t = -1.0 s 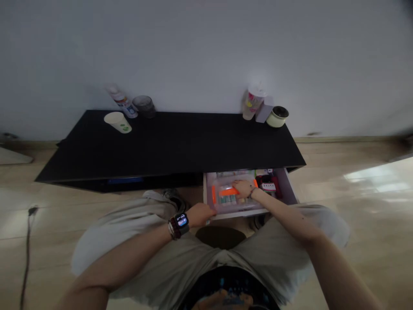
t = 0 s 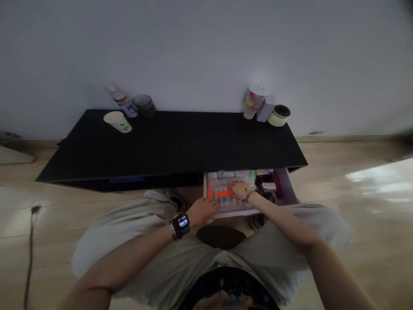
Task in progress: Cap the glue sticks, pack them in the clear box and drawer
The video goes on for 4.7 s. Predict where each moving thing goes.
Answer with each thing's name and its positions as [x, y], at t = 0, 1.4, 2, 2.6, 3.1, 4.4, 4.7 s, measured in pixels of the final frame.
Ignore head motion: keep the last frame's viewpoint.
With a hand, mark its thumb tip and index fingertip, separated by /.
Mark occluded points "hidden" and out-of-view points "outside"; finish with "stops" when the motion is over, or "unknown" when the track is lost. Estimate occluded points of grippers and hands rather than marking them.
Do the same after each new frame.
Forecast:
white drawer: [250, 193] [251, 173] stops
left hand: [214, 221]/[218, 209] [209, 176]/[215, 162] [207, 173]/[215, 162] [208, 177]/[215, 165] [191, 122]/[200, 110] [191, 133]/[190, 121] [191, 133]/[190, 121]

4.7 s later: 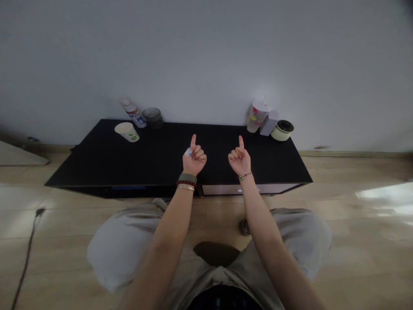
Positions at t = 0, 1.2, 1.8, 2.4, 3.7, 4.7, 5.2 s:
clear plastic box with orange latches: hidden hidden [230, 199] [229, 206] [257, 190] [241, 160] [229, 148]
clear lid with orange handle: hidden hidden [230, 196] [229, 203] [257, 181] [243, 151] [230, 140]
white drawer: [250, 189] hidden [249, 201] [252, 205] [253, 210] [249, 188] [243, 185]
left hand: [195, 146]/[195, 134] [214, 196]/[217, 190] [216, 220]/[220, 213] [216, 231]/[219, 227] [214, 218]/[217, 200] [213, 184]/[215, 170] [226, 207]/[260, 174]

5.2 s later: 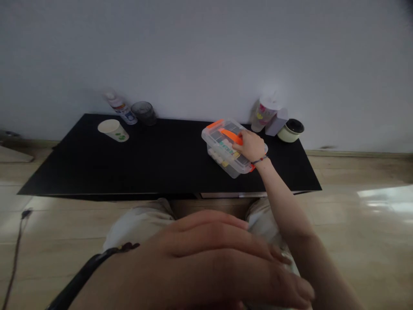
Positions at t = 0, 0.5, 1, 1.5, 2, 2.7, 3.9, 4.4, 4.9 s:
clear plastic box with orange latches: [232, 152] [220, 149] [220, 149] [220, 150] [217, 149] [220, 151] stops
clear lid with orange handle: [234, 143] [220, 141] [220, 140] [220, 142] [217, 142] [220, 144] [221, 145] [221, 148] [230, 130]
left hand: outside/[310, 262] [211, 219]/[236, 188] [193, 135]/[196, 139] [192, 144]/[193, 142] [190, 146]/[189, 147] [193, 143]/[193, 149] [192, 148]/[193, 150] [194, 151]/[196, 151] [197, 151]/[197, 154]
right hand: [233, 143]/[238, 138] [224, 143]/[222, 137] [245, 142]/[251, 144] [253, 143]/[248, 147] [225, 144]/[224, 138] [219, 146]/[227, 143] [222, 145]/[232, 144] [216, 150]/[227, 146] [229, 131]/[238, 137]

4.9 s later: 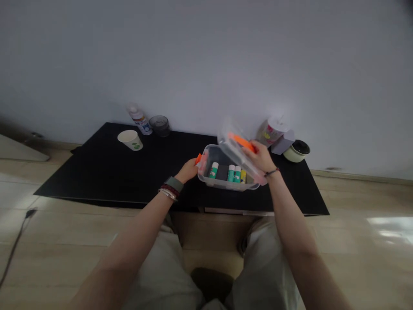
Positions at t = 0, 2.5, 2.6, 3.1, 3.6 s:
clear plastic box with orange latches: [228, 170] [196, 153] stops
clear lid with orange handle: [242, 150] [269, 174] stops
green glue stick: [231, 174] [207, 135] [215, 152] [226, 184] [224, 210]
white glue cap: [232, 167] [208, 122] [224, 141] [235, 175] [298, 157]
left hand: [206, 165]/[205, 167] [170, 150]/[168, 141] [198, 166]/[199, 153] [228, 185]/[226, 189] [226, 196]/[228, 217]
right hand: [239, 149]/[247, 155] [201, 143]/[206, 138] [209, 157]/[214, 143] [226, 173]/[232, 177] [279, 151]/[273, 153]

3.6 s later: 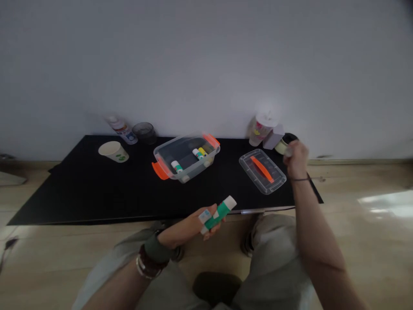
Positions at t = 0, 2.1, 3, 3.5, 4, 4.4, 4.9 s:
green glue stick: [218, 214] hidden [239, 168] stops
green glue stick: [199, 155] [190, 149] [218, 198] [214, 193] [215, 189] [230, 173] [231, 169]
white glue cap: [288, 152] hidden [237, 159] stops
white glue cap: [195, 152] [183, 142] [226, 183] [224, 175] [216, 162] stops
left hand: [218, 200]/[223, 221] [213, 188]/[210, 179] [220, 188]/[223, 208] [215, 190]/[219, 195] [221, 199]/[219, 192] [225, 206]/[223, 195] [223, 207]/[224, 197]
right hand: [269, 147]/[263, 149] [190, 152]/[185, 141] [226, 166]/[227, 159] [220, 176]/[224, 173] [212, 190]/[217, 190] [230, 178]/[232, 171] [180, 153]/[180, 150]

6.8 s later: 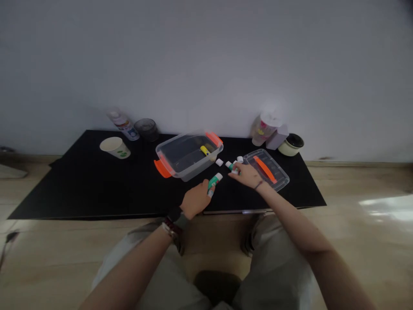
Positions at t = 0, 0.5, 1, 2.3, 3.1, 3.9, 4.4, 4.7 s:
green glue stick: [212, 183] [210, 176] [210, 172] [207, 174] stops
yellow glue stick: [206, 152] [206, 152] hidden [225, 210] [220, 180] [227, 187] [230, 184] [232, 183]
white glue cap: [235, 171] [221, 168] stops
yellow glue cap: [203, 148] [203, 148] hidden [234, 198] [229, 171] stops
left hand: [213, 188]/[210, 189] [207, 182]/[204, 176] [205, 179]/[205, 172] [229, 202]/[229, 220] [221, 187]/[219, 179] [214, 192]/[212, 189] [211, 192]/[210, 190] [217, 191]/[209, 196]
right hand: [231, 172]/[235, 168] [217, 139]/[217, 139] [201, 157]/[198, 156] [236, 184]/[240, 182] [236, 173]/[235, 171] [232, 194]/[240, 195] [228, 178]/[234, 181] [233, 208]/[238, 208]

